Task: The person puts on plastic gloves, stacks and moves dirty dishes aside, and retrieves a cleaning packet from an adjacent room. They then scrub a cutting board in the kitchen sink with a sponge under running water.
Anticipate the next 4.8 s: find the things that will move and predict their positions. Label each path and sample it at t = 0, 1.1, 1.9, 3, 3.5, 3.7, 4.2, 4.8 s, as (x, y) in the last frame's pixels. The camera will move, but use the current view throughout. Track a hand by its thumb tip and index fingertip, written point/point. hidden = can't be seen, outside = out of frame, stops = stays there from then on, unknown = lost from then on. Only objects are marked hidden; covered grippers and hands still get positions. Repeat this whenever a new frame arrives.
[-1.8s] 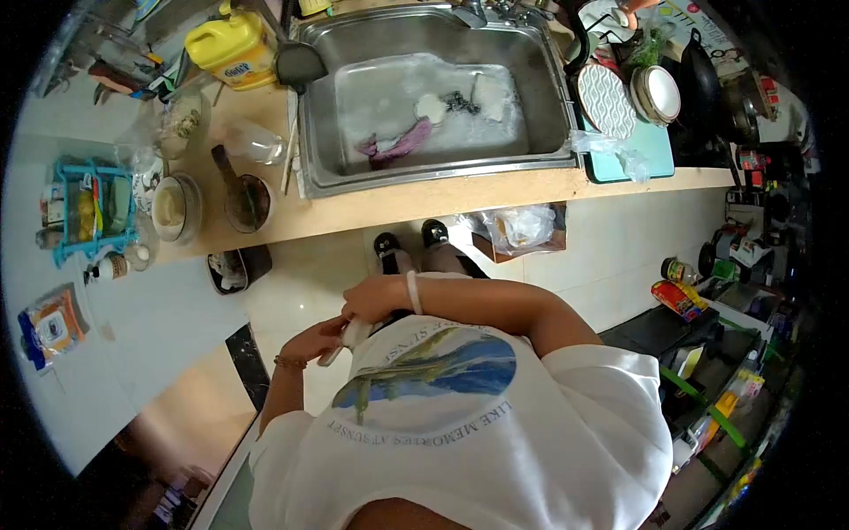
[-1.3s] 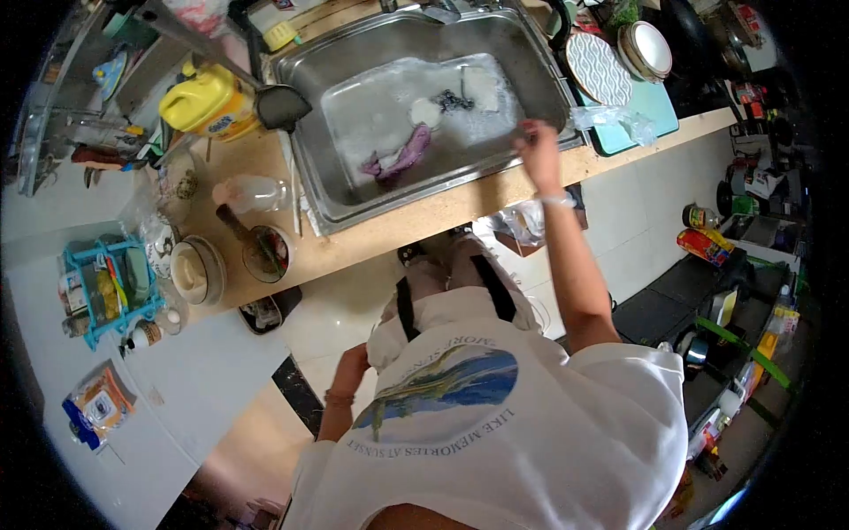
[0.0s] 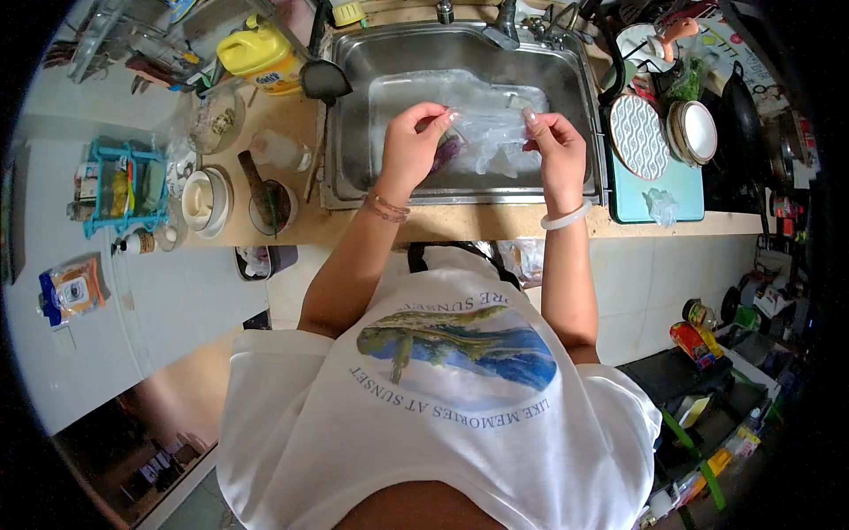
left hand: (450, 117)/(448, 117) (475, 106)/(472, 98) (440, 115)/(443, 108) (425, 168)/(432, 168) (430, 157)/(435, 142) (425, 137)/(437, 131) (418, 124)/(415, 110) (390, 92)/(421, 101)
right hand: (528, 115)/(525, 124) (499, 104)/(501, 93) (453, 106)/(450, 123) (419, 164)/(427, 166) (415, 180)/(421, 179) (407, 183)/(414, 179) (397, 185)/(406, 180) (391, 191)/(400, 187)

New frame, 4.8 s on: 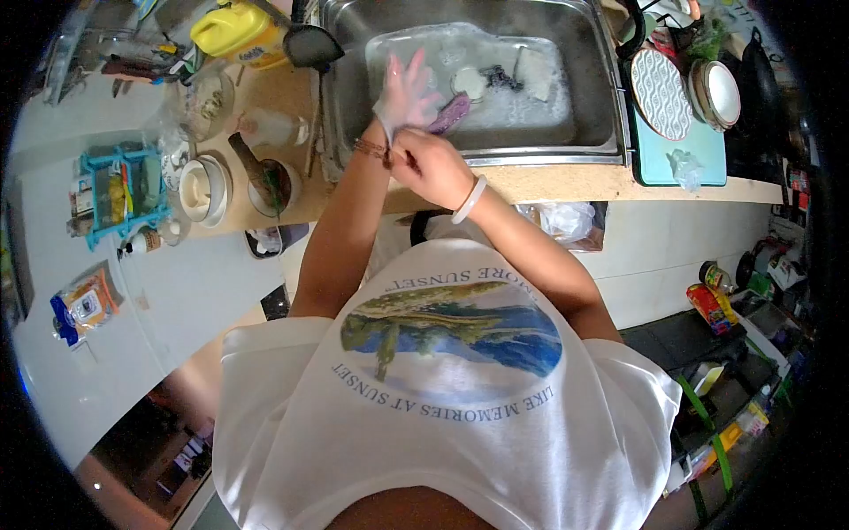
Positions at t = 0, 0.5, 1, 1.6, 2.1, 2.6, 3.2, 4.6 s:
left hand: (386, 52)/(423, 59) (377, 36)/(433, 22) (433, 10)/(499, 6) (530, 76)/(522, 70) (485, 79)/(479, 77) (468, 76)/(465, 73) (500, 99)/(498, 89) (478, 119)/(471, 116)
right hand: (396, 163)/(406, 159) (423, 129)/(436, 120) (568, 123)/(570, 116) (655, 115)/(646, 108) (565, 79)/(550, 86) (583, 70)/(587, 68) (460, 112)/(456, 101) (482, 95)/(453, 96)

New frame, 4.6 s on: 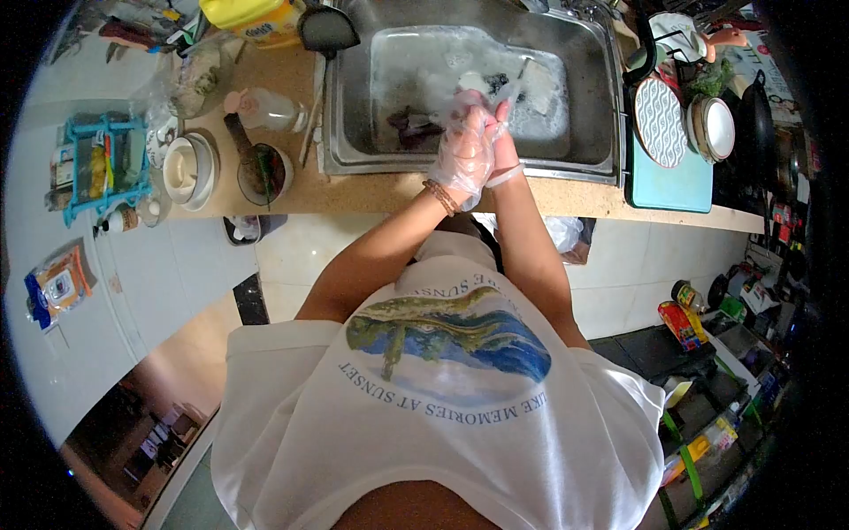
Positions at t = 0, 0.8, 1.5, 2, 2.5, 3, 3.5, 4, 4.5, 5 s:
left hand: (493, 129)/(486, 125) (427, 29)/(467, 33) (430, 40)/(466, 44) outside outside (401, 24)/(432, 18) (484, 49)/(493, 48) (517, 80)/(535, 82) (511, 118)/(518, 120) (593, 151)/(588, 148)
right hand: (496, 105)/(467, 102) (552, 60)/(512, 29) (535, 48)/(511, 40) (446, 55)/(425, 49) (451, 18)/(444, 7) (503, 72)/(478, 60) (500, 5)/outside (523, 50)/(502, 37) (645, 144)/(638, 144) (669, 149)/(664, 147)

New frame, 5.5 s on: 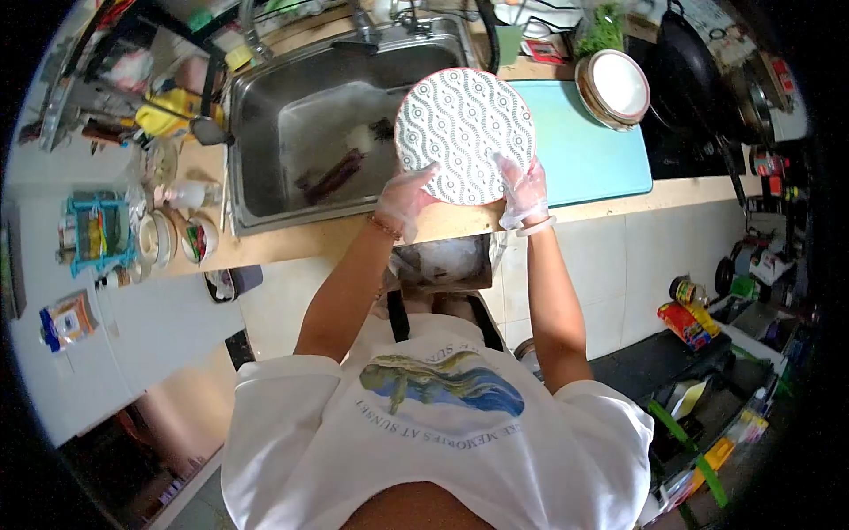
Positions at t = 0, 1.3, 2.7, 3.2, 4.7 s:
patterned plate with red rim: (464, 135) (549, 142) (561, 144) (566, 142) (724, 104)
stack of bowls: (614, 89) (613, 88) (581, 122) (577, 124) (735, 80)
left hand: (439, 164)/(445, 153) (530, 153)/(505, 139) (539, 160)/(519, 139) (504, 143)/(495, 134) (724, 63)/(711, 52)
right hand: (498, 157)/(501, 141) (613, 116)/(606, 116) (599, 144)/(590, 143) (597, 148)/(591, 142) (752, 92)/(737, 84)

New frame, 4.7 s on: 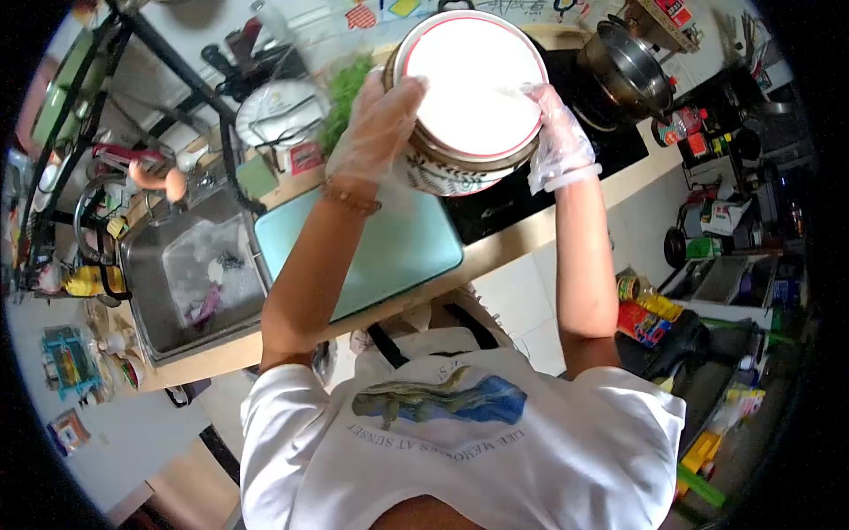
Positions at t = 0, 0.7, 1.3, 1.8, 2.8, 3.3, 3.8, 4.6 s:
patterned plate with red rim: (458, 146) (494, 111) (490, 108) (483, 104) stops
stack of bowls: (470, 90) (499, 78) (507, 84) stops
turquoise cutting board: (358, 246) (358, 246) (358, 246) (358, 246) (330, 252) (276, 343) (189, 382) (153, 311)
left hand: (420, 84)/(414, 74) (466, 80)/(441, 77) (482, 86)/(452, 80) (279, 294)/(269, 294) (250, 318)/(256, 313) (200, 434)/(203, 417) (104, 431)/(106, 414) (89, 335)/(94, 332)
right hand: (527, 82)/(510, 80) (536, 63)/(526, 77) (538, 75)/(527, 83) (518, 196)/(508, 194) (446, 267)/(448, 248) (401, 277)/(394, 284) (338, 286)/(325, 290) (308, 282)/(303, 280)

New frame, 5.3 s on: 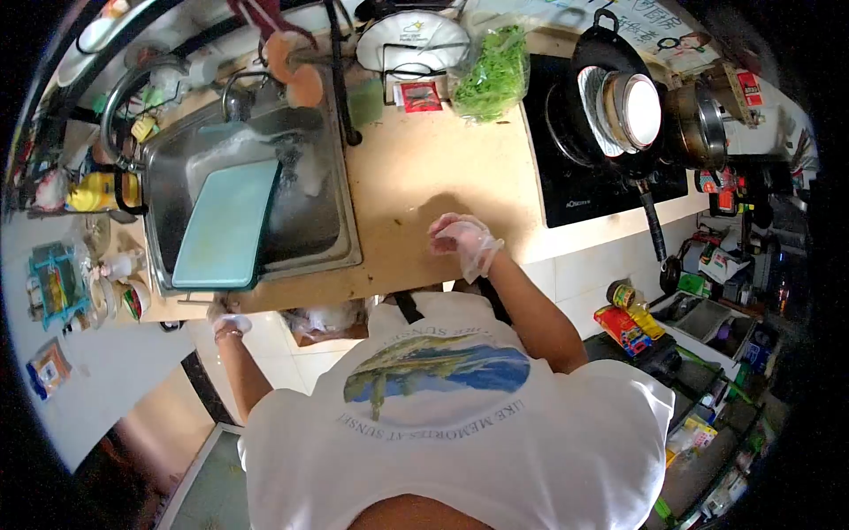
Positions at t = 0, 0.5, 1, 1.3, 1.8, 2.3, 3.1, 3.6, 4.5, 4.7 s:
patterned plate with red rim: (600, 111) (600, 111) (600, 111) (600, 111) (596, 115) (616, 112) (605, 122) (601, 126) (543, 172) (481, 212)
stack of bowls: (633, 111) (633, 111) (633, 111) (632, 111) (619, 104) (632, 105) (625, 112) (629, 121) (597, 147) (528, 185)
left hand: (213, 294)/(218, 291) (235, 287)/(234, 289) (555, 169)/(548, 146) (622, 110)/(607, 97) (612, 74)/(592, 80) (644, 111)/(625, 87) (624, 85)/(609, 82) (603, 141)/(595, 133) (555, 207)/(544, 181) (510, 253)/(493, 217)
right hand: (439, 231)/(438, 229) (476, 239)/(474, 233) (662, 166)/(659, 147) (644, 126)/(634, 121) (635, 101)/(623, 106) (632, 103)/(623, 105) (631, 95)/(618, 93) (633, 104)/(624, 98) (617, 121)/(606, 107) (533, 166)/(525, 140)

